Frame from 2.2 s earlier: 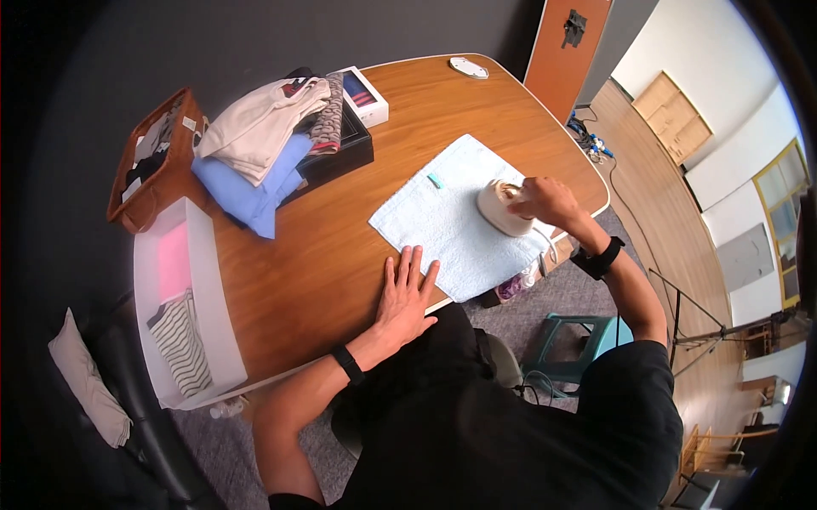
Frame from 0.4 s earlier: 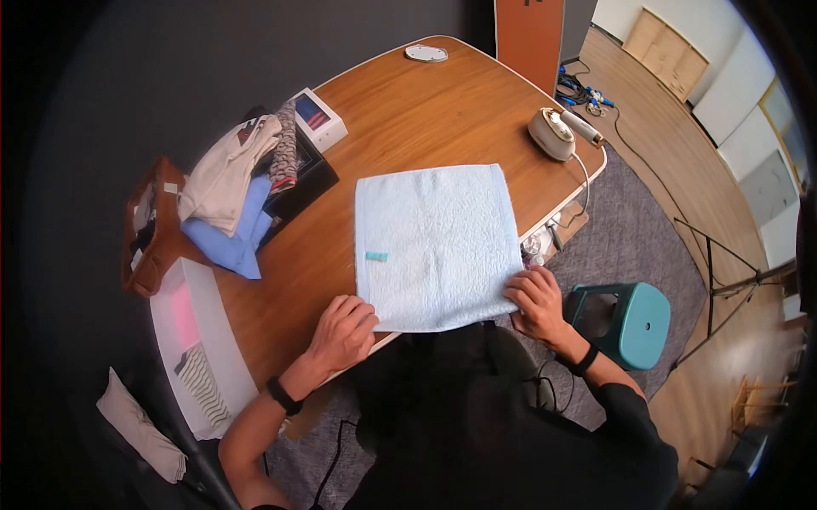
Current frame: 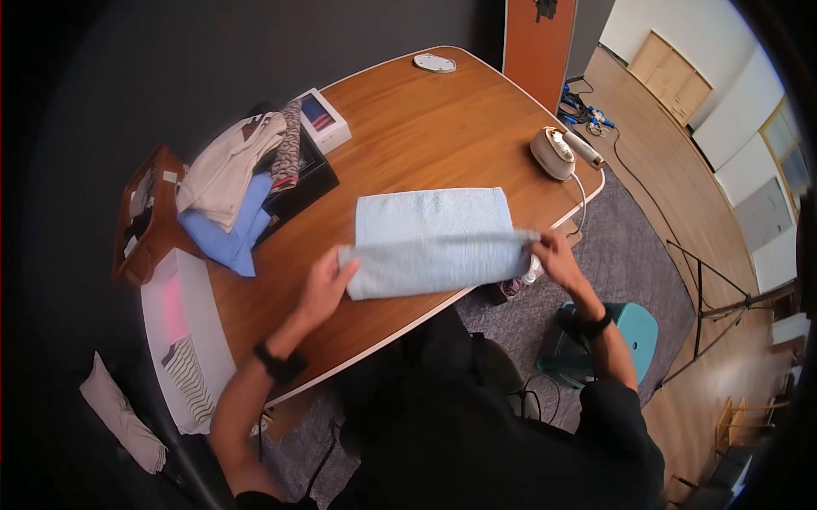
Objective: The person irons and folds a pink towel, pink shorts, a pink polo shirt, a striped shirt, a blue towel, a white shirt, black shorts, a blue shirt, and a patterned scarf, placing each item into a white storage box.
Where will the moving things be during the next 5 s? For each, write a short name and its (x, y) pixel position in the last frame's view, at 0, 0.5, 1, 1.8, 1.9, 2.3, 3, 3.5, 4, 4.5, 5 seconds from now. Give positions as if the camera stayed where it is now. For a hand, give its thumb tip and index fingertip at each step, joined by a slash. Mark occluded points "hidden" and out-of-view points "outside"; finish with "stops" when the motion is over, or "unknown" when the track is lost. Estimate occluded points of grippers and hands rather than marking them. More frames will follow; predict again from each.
light blue towel: (435, 246) (435, 231) (436, 229) (443, 227) (445, 226) (436, 227) (450, 240) (439, 230) (443, 225) (433, 227) (425, 235)
cream handheld iron: (558, 152) (558, 152) (558, 152) (558, 152) (558, 152) (558, 152) (558, 152) (558, 152) (558, 152) (529, 154) (454, 209)
left hand: (357, 261)/(359, 256) (368, 235)/(357, 196) (370, 223)/(373, 208) (445, 266)/(439, 227) (446, 266)/(439, 227) (408, 242)/(415, 213) (425, 239)/(443, 214) (453, 187)/(442, 158) (460, 230)/(456, 184) (433, 323)/(443, 278) (420, 349)/(439, 296)
right hand: (528, 246)/(517, 239) (501, 211)/(509, 212) (503, 211)/(508, 197) (481, 221)/(502, 192) (487, 213)/(508, 186) (508, 232)/(507, 211) (475, 298)/(469, 297) (485, 297)/(476, 297) (572, 148)/(586, 133) (545, 157)/(550, 146) (472, 208)/(461, 179)

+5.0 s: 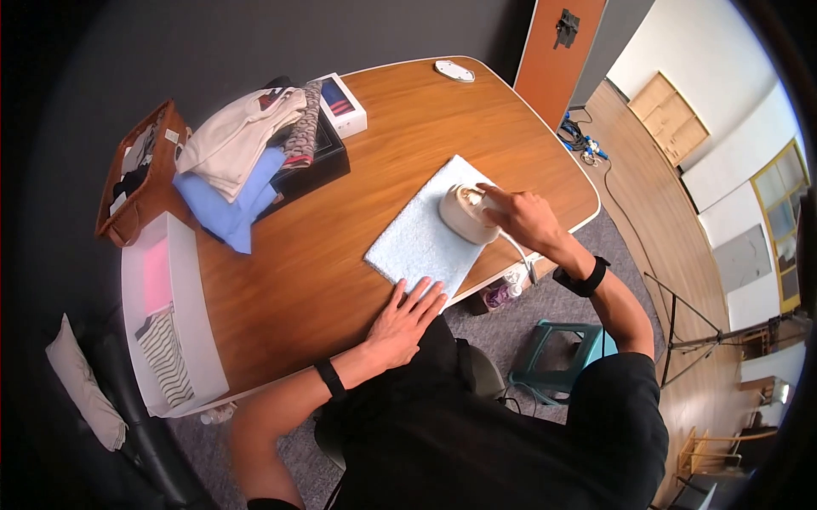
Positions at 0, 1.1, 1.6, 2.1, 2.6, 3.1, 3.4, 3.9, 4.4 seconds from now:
light blue towel: (435, 235) (433, 240) (437, 236) (437, 237) (441, 235) (449, 233) (448, 239) (445, 252) (453, 229)
cream handheld iron: (471, 213) (448, 191) (413, 239) (431, 214) (495, 222) (551, 181) stops
left hand: (416, 347)/(443, 296) (409, 338)/(424, 289) (405, 330)/(416, 291) (403, 328)/(414, 294) (411, 331)/(415, 296) (370, 269)/(394, 254) (384, 284)/(398, 273) (396, 271)/(434, 251) (409, 253)/(407, 248)
right hand: (488, 215)/(480, 185) (462, 190)/(456, 165) (427, 244)/(414, 211) (444, 222)/(435, 188) (514, 225)/(512, 196) (563, 179)/(567, 162) (485, 281)/(485, 244) (467, 301)/(445, 280) (481, 221)/(465, 226)

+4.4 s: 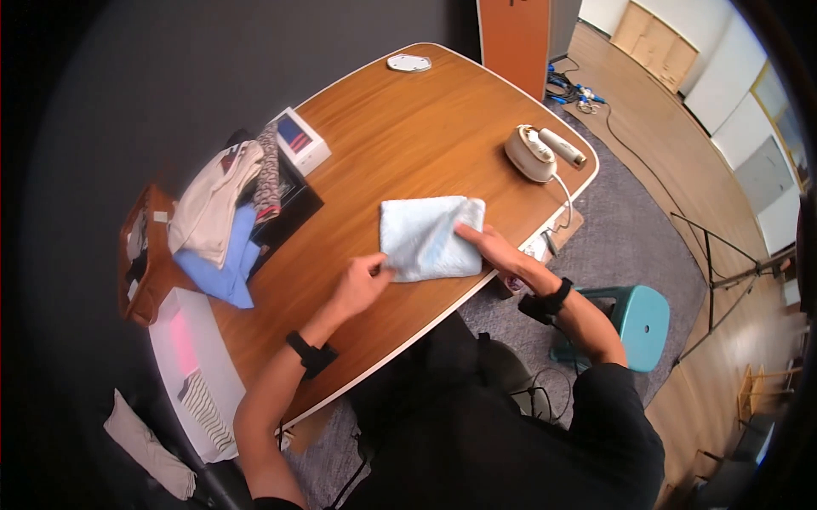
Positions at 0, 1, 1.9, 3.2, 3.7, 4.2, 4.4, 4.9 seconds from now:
light blue towel: (431, 237) (427, 235) (424, 231) (450, 236) (441, 233) stops
cream handheld iron: (536, 152) (536, 152) (536, 152) (529, 163) (453, 176) (479, 179) (505, 172) (500, 211)
left hand: (393, 272)/(391, 267) (395, 267)/(380, 232) (431, 261)/(416, 222) (444, 304)/(450, 263) (466, 326)/(476, 274) (457, 328)/(466, 271) stops
right hand: (455, 224)/(445, 230) (463, 226)/(474, 197) (425, 255)/(425, 225) (545, 166)/(550, 164) (468, 176)/(465, 145) (491, 174)/(488, 151) (514, 174)/(509, 146) (519, 214)/(515, 184)

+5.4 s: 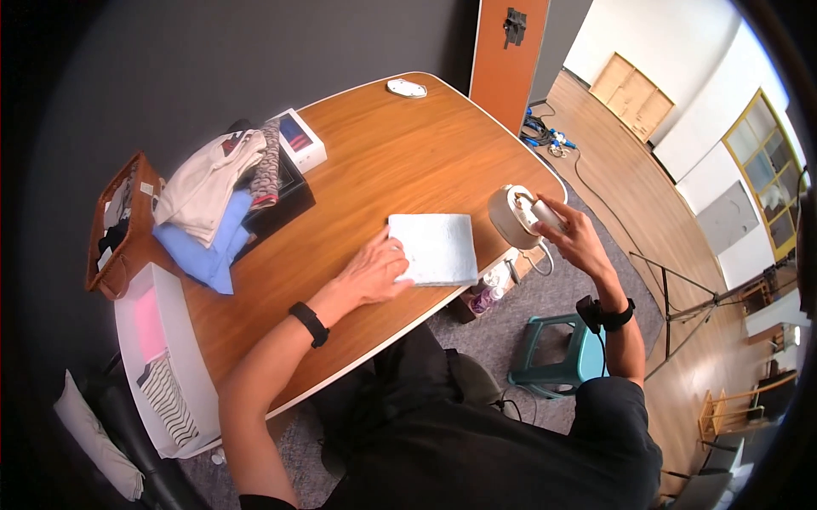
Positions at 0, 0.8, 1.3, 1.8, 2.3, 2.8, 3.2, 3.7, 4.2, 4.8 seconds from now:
light blue towel: (434, 249) (442, 255) (436, 253) (442, 243) (430, 257) (433, 245) (432, 252) (427, 249) (402, 273) (212, 410)
cream handheld iron: (518, 215) (496, 217) (476, 253) (509, 211) (446, 232) (469, 191) (458, 211) (509, 174) stops
left hand: (404, 289)/(404, 264) (407, 265)/(417, 255) (440, 305)/(439, 300) (421, 280)/(424, 276) (433, 318)/(441, 288) (435, 300)/(437, 269) (424, 298)/(404, 252) (407, 273)/(419, 250) (382, 290)/(376, 282) (178, 408)/(187, 398)
right hand: (537, 226)/(540, 202) (513, 225)/(513, 199) (496, 260)/(496, 231) (523, 224)/(527, 197) (462, 235)/(459, 207) (480, 199)/(481, 172) (471, 213)/(470, 187) (520, 170)/(519, 153) (457, 211)/(459, 181) (240, 384)/(239, 380)

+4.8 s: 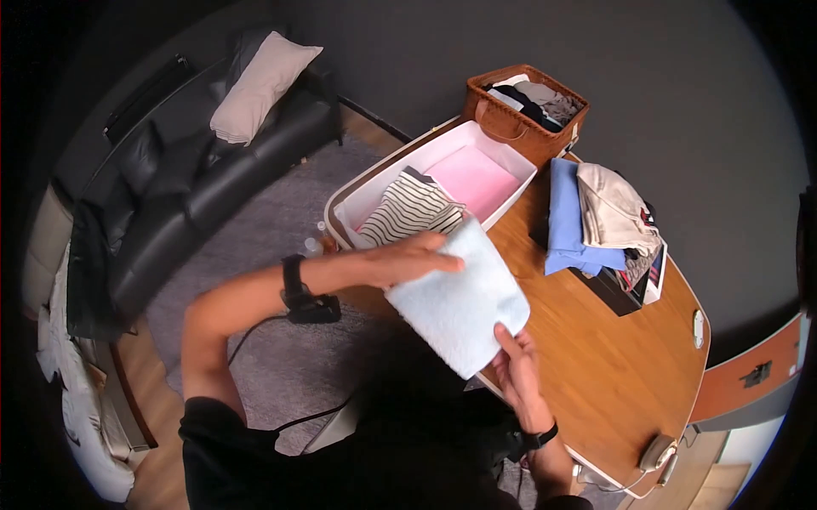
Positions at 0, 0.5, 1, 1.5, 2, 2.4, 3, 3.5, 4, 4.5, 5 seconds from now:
light blue towel: (460, 298) (412, 182) (409, 233) (408, 218) (406, 234) (403, 238) (417, 236) stops
left hand: (461, 265)/(460, 265) (390, 138)/(397, 110) (379, 225)/(379, 199) (372, 192)/(387, 181) (381, 229)/(401, 204) (370, 257)/(397, 219) (403, 213)/(434, 181) (384, 212)/(390, 212) (595, 235)/(616, 215) (624, 233)/(638, 206) (628, 223)/(633, 215)
right hand: (499, 327)/(492, 318) (450, 208)/(469, 186) (438, 239)/(441, 226) (437, 240)/(433, 234) (417, 249)/(435, 229) (417, 274)/(428, 231) (451, 269)/(465, 244) (565, 388)/(566, 384) (581, 411)/(579, 409) stops

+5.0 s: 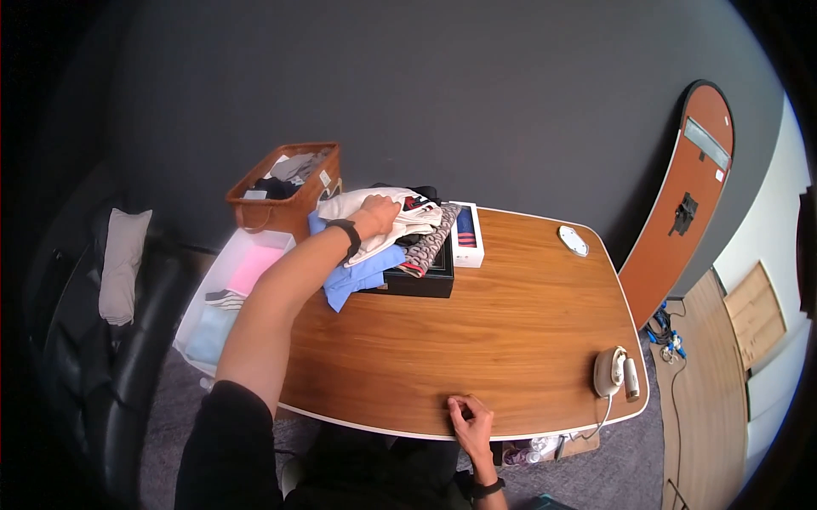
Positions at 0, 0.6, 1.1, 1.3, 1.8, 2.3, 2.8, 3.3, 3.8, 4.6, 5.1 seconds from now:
off-white shirt: (382, 221) (427, 220) (474, 366) (468, 374) (461, 389) (466, 394) (468, 395) (468, 407) (504, 370) (484, 368) (472, 364)
left hand: (387, 220)/(392, 210) (437, 143)/(446, 151) (443, 305)/(446, 311) (422, 355)/(429, 348) (390, 414)/(388, 401) (407, 379)/(427, 375) (408, 438)/(443, 395) (402, 431)/(437, 392) (496, 265)/(506, 254) (441, 345)/(456, 324) (426, 410)/(441, 377)
right hand: (450, 400)/(453, 400) (455, 398)/(463, 384) (549, 404)/(531, 389) (531, 414)/(523, 408) (548, 399)/(557, 389) (520, 448)/(529, 422) (521, 446)/(523, 428) (523, 444)/(521, 437) (611, 338)/(601, 344) (509, 378)/(536, 356) (532, 345)/(548, 326)

